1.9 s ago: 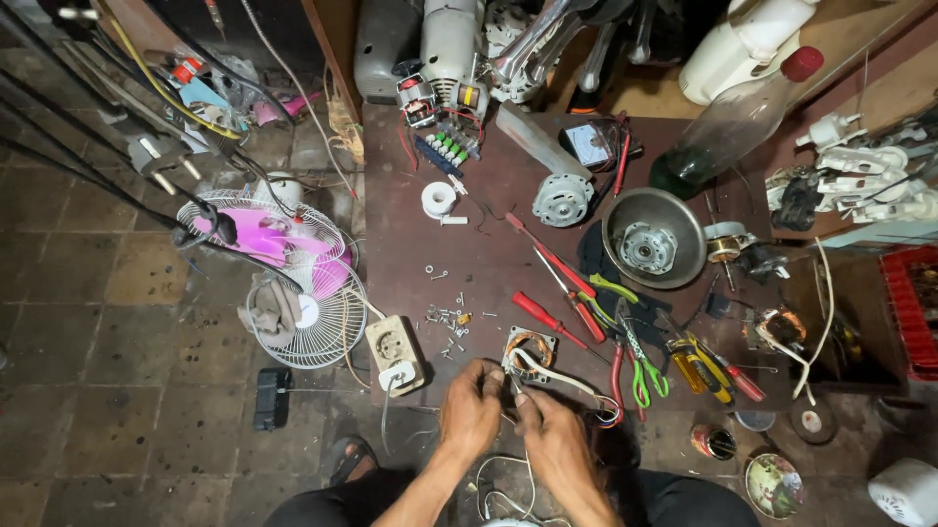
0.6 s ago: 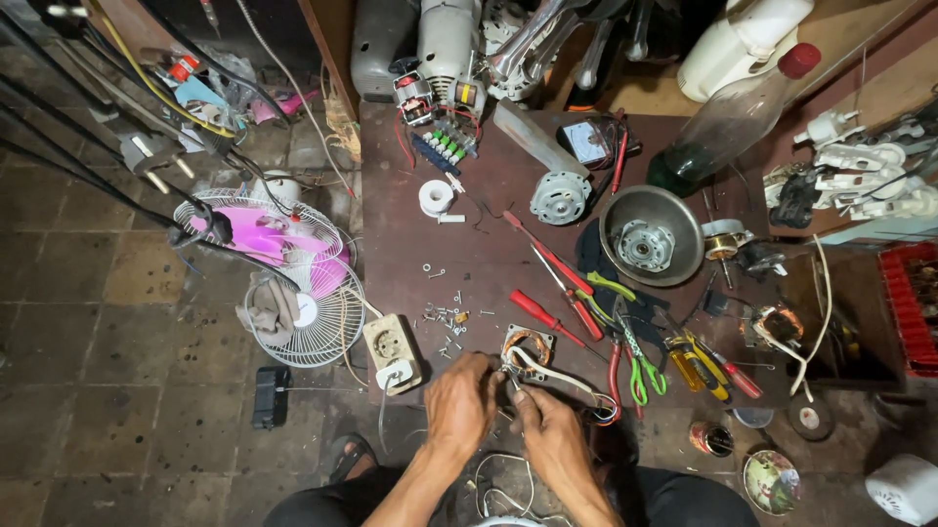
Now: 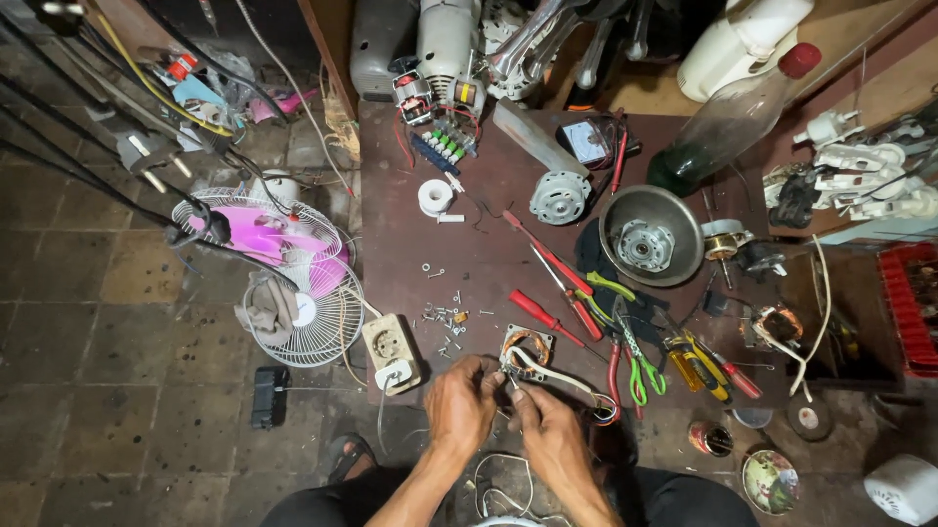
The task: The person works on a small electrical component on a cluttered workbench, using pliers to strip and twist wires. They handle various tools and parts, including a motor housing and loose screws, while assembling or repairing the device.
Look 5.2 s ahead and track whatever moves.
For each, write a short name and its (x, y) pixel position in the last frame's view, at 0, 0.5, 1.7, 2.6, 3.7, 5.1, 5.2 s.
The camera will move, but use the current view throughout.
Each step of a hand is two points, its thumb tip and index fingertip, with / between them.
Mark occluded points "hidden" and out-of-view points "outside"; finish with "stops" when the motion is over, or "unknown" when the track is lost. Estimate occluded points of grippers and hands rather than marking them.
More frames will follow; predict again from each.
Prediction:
cream utility knife: (516, 386) (513, 386) (526, 416) (526, 431) (521, 434) (636, 329) (636, 324)
thin white electrical cord: (501, 455) (499, 456) (495, 452) (491, 454) (489, 455) (529, 450) (529, 450)
left hand: (490, 375)/(497, 373) (477, 388)/(493, 372) (485, 385)/(495, 372) (479, 392)/(496, 378) (497, 368)/(501, 379) stops
right hand: (518, 395)/(505, 390) (516, 394)/(505, 388) (528, 389)/(509, 404) (522, 392)/(502, 390) (516, 392)/(510, 405) (653, 347)/(644, 311) (649, 351)/(647, 310)

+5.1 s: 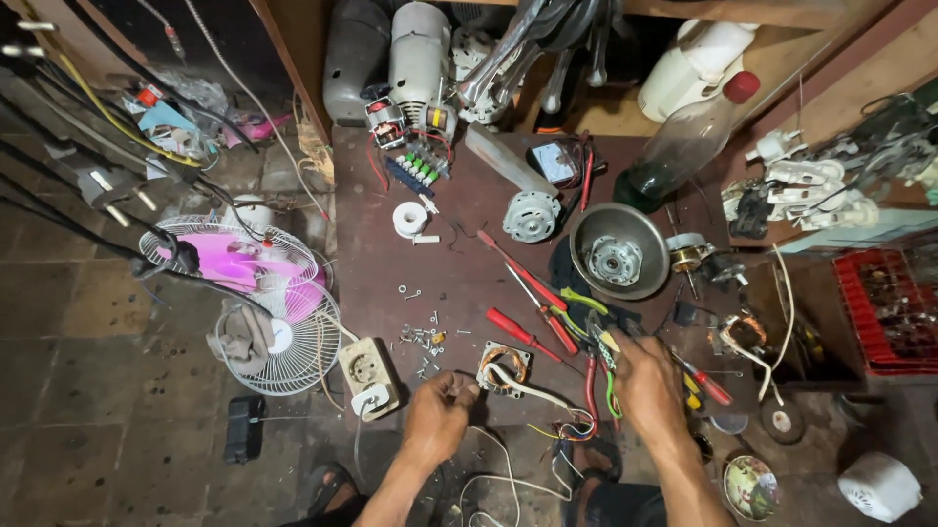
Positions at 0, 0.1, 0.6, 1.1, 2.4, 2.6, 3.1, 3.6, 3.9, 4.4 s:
thin white electrical cord: (509, 471) (509, 472) (503, 472) (498, 476) (488, 477) stops
right hand: (626, 361)/(616, 327) (623, 365)/(619, 325) (485, 392)/(487, 387) (477, 391)/(480, 384) (481, 390)/(480, 388) (484, 391)/(480, 390) (487, 389)/(481, 391) (480, 398)/(483, 391) stops

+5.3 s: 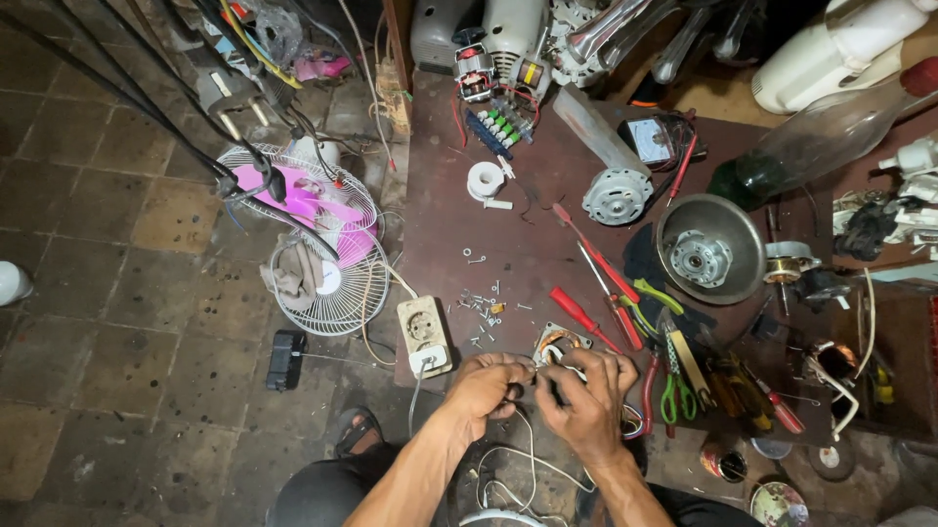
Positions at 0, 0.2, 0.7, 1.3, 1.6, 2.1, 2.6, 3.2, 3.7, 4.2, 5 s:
cream utility knife: (687, 363) (687, 363) (687, 363) (687, 363) (687, 363) (679, 355) (671, 348) (567, 364) (563, 362) (565, 364) hidden
right hand: (543, 370)/(546, 371) (548, 373)/(550, 363) (536, 372)/(541, 370) (542, 372)/(546, 364) (539, 374)/(548, 372) (664, 339)/(670, 335) (674, 360)/(679, 345) (608, 407)/(574, 371) (610, 420)/(574, 371) (608, 416)/(576, 370) (601, 404)/(574, 367)

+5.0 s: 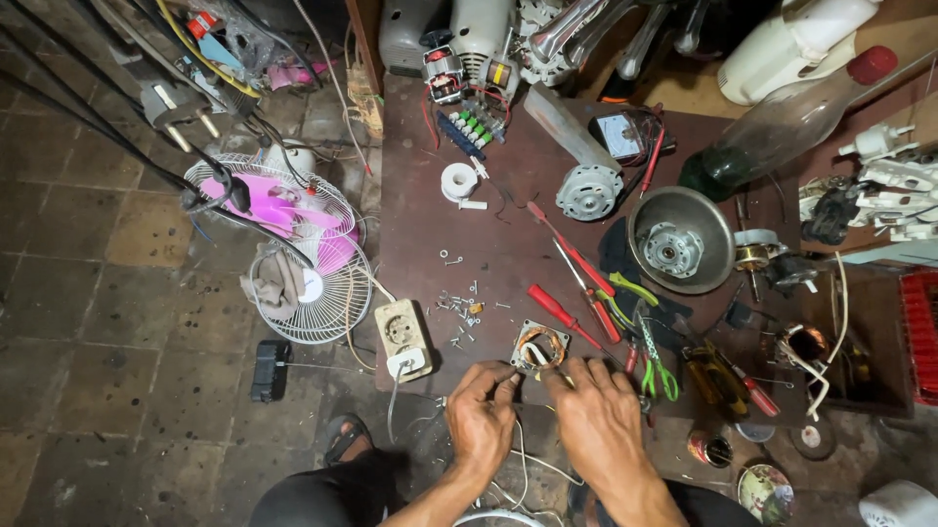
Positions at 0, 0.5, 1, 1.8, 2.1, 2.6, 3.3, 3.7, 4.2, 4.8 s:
right hand: (577, 399)/(550, 363) (562, 407)/(549, 369) (553, 421)/(550, 369) (555, 415)/(549, 371) (554, 409)/(549, 371) (553, 415)/(549, 370) (552, 413)/(548, 372) (547, 410)/(544, 383) (539, 413)/(537, 395) (541, 411)/(538, 392)

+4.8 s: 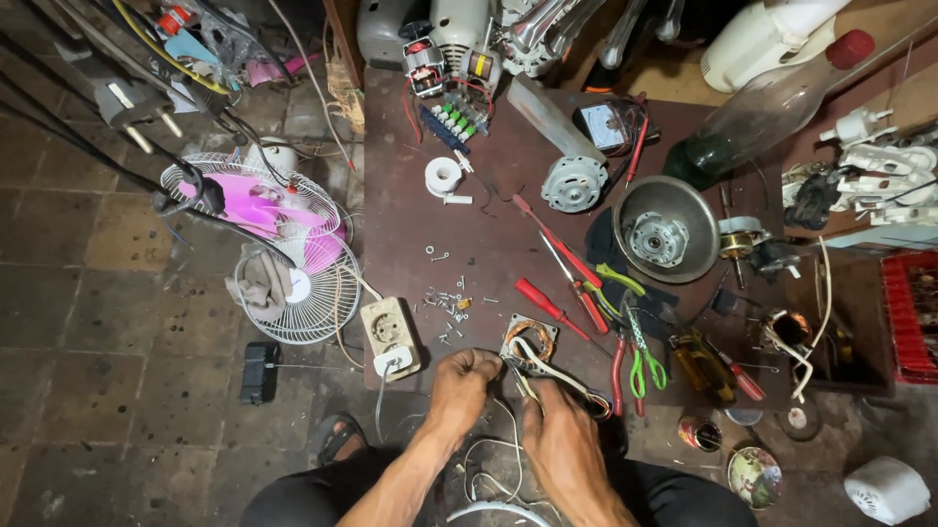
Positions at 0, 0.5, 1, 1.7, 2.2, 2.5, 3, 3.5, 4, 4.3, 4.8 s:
thin white electrical cord: (516, 445) (516, 445) (516, 446) (515, 445) (512, 446) (512, 446) (500, 444) stops
left hand: (494, 364)/(501, 372) (494, 366)/(503, 367) (490, 363)/(499, 370) (490, 359)/(499, 369) (481, 365)/(500, 355) (477, 376)/(496, 351) (497, 362)/(497, 362) (489, 365)/(495, 376) (497, 363)/(504, 370) (488, 365)/(502, 363) (489, 362)/(498, 360)
right hand: (529, 405)/(526, 386) (531, 405)/(528, 388) (532, 403)/(528, 387) (529, 402)/(526, 385) (526, 403)/(528, 398) (525, 403)/(528, 394) (524, 406)/(530, 398) stops

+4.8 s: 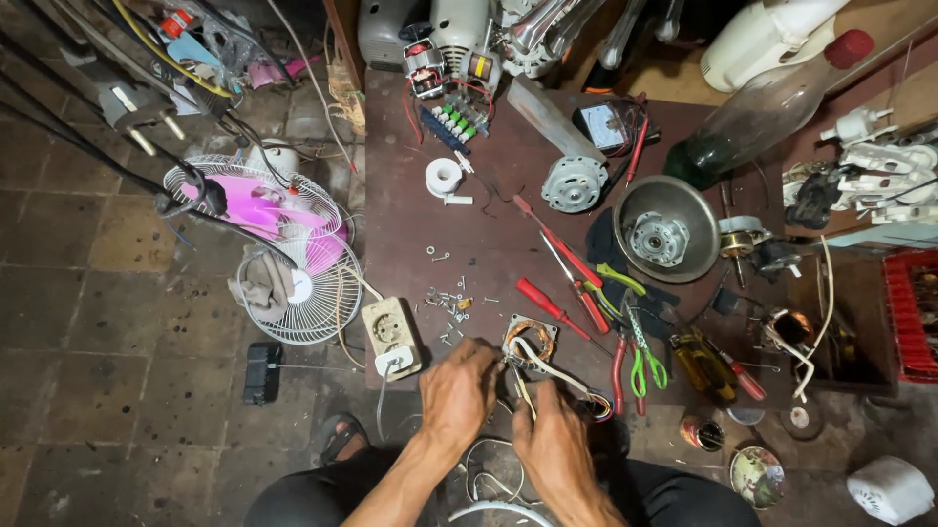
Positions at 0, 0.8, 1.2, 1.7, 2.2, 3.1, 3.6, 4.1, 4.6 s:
cream utility knife: (525, 394) (525, 393) (523, 393) (525, 393) (523, 392) (523, 392) (523, 392) (537, 396) (560, 375)
thin white electrical cord: (498, 442) (498, 441) (498, 441) (498, 442) (497, 442) (496, 442) (498, 441) (520, 446) (519, 447)
left hand: (489, 362)/(499, 360) (499, 361)/(501, 375) (474, 373)/(494, 364) (498, 362)/(501, 371) (478, 370)/(496, 365) (495, 365)/(497, 366) (496, 363)/(495, 366) (502, 363)/(499, 362) (503, 365)/(503, 365)
right hand: (525, 406)/(525, 403) (524, 405)/(529, 403) (524, 405)/(529, 399) (524, 404)/(527, 403) (523, 405)/(527, 397) (524, 404)/(529, 404) (525, 404)/(525, 398) (531, 404)/(533, 397) (542, 379)/(555, 370)

